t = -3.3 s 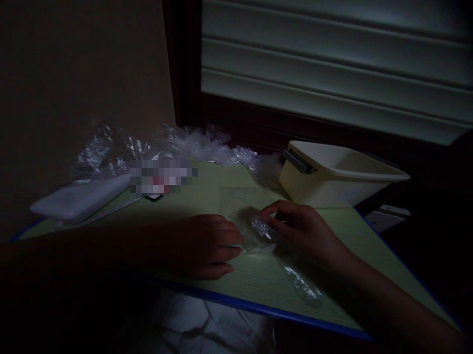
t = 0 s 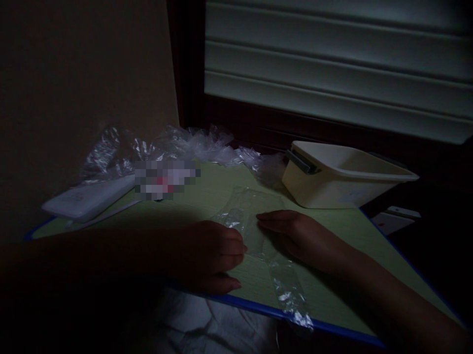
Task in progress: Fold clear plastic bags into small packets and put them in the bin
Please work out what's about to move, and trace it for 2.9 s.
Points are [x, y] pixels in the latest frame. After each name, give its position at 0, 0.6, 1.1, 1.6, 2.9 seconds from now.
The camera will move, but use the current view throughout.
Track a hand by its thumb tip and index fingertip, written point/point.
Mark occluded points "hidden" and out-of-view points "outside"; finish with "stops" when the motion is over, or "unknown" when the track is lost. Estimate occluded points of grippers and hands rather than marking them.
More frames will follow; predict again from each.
left hand: [238, 287]/[237, 272] [239, 271]/[233, 263] [236, 264]/[227, 261] [234, 264]/[229, 262] [235, 269]/[228, 266]
right hand: [278, 231]/[252, 227] [261, 234]/[249, 229] [269, 322]/[250, 280] [259, 301]/[248, 291] [252, 233]/[248, 210]

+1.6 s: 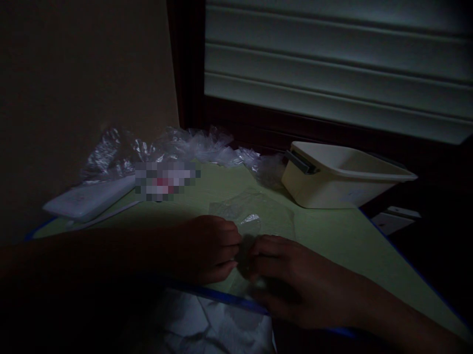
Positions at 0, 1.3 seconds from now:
right hand: [259, 300]/[248, 291] [252, 233]/[248, 210]

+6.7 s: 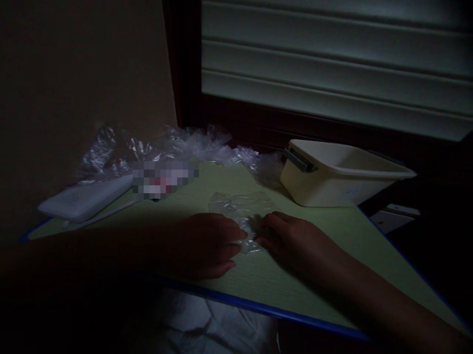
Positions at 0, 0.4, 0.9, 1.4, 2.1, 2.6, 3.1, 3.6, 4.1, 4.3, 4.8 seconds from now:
clear plastic bag: [248, 221] [248, 220] [250, 218] [254, 219] [253, 217] [249, 217] [245, 219] [245, 225] [244, 233] [245, 237] [245, 239]
left hand: [233, 262]/[232, 255] [234, 262]/[234, 250] [237, 260]/[233, 249] [236, 257]/[236, 248] [236, 259]/[246, 247] [221, 205]/[218, 210] [225, 217]/[216, 218] [225, 216]/[224, 221] [224, 222]/[223, 222] [224, 230]/[221, 224] [225, 214]/[223, 212]
right hand: [263, 239]/[263, 236] [260, 235]/[261, 236] [240, 309]/[241, 246] [255, 292]/[263, 247] [279, 244]/[283, 257] [266, 241]/[265, 245] [266, 233]/[265, 243] [268, 223]/[265, 232] [269, 221]/[263, 228] [268, 222]/[259, 226] [274, 215]/[265, 220]

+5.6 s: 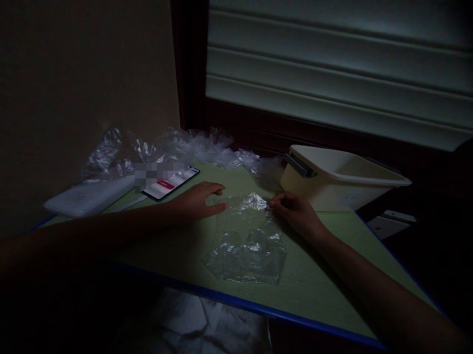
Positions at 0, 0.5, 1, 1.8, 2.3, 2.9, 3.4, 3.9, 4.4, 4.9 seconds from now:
clear plastic bag: [247, 240] [247, 240] [246, 239] [246, 236] [247, 237] [236, 243] [246, 238] [247, 238] [247, 235] [246, 231]
left hand: [226, 208]/[225, 192] [221, 205]/[223, 200] [222, 204]/[219, 205] [217, 204]/[221, 208] [210, 214]/[223, 217] [211, 217]/[223, 217] [207, 215]/[224, 217] [209, 214]/[224, 217] [220, 202]/[228, 195] [224, 212]/[219, 214]
right hand: [268, 202]/[272, 205] [273, 201]/[276, 203] [270, 210]/[271, 209] [275, 210]/[270, 212] [283, 213]/[267, 213] [229, 239]/[229, 211] [274, 239]/[269, 215] [268, 209]/[269, 212] [271, 204]/[274, 209] [272, 201]/[276, 198]

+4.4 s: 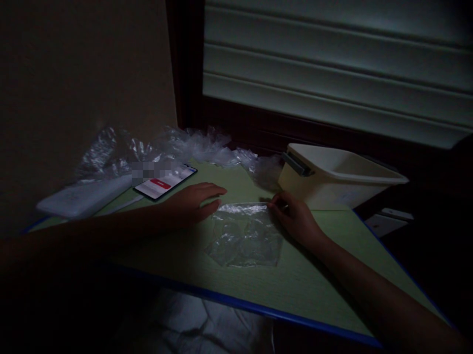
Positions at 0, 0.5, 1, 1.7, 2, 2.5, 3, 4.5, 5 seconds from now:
left hand: [218, 202]/[225, 195] [221, 212]/[217, 214] [221, 209]/[217, 209] [218, 211]/[217, 210] [218, 212]/[221, 212] [216, 211]/[220, 215] [219, 211]/[220, 215] [217, 267]/[236, 232] unknown
right hand: [269, 204]/[272, 208] [269, 200]/[273, 197] [267, 216]/[273, 217] [268, 221]/[271, 222] [269, 219]/[270, 220] [285, 212]/[268, 205] [250, 275]/[244, 227] [239, 268]/[239, 222] [267, 264]/[259, 224]

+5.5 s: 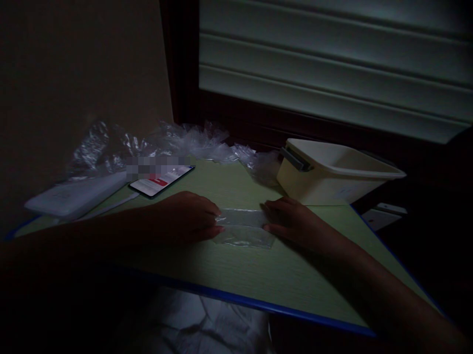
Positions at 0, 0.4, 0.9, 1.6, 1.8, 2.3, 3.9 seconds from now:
clear plastic bag: [242, 227] [243, 227] [244, 216] [242, 222] [242, 223] [242, 226] [231, 226]
right hand: [265, 224]/[262, 208] [264, 231]/[269, 217] [265, 213]/[271, 213] [262, 223]/[256, 220] [263, 223]/[256, 222] [274, 233]/[251, 220] [234, 272]/[233, 224]

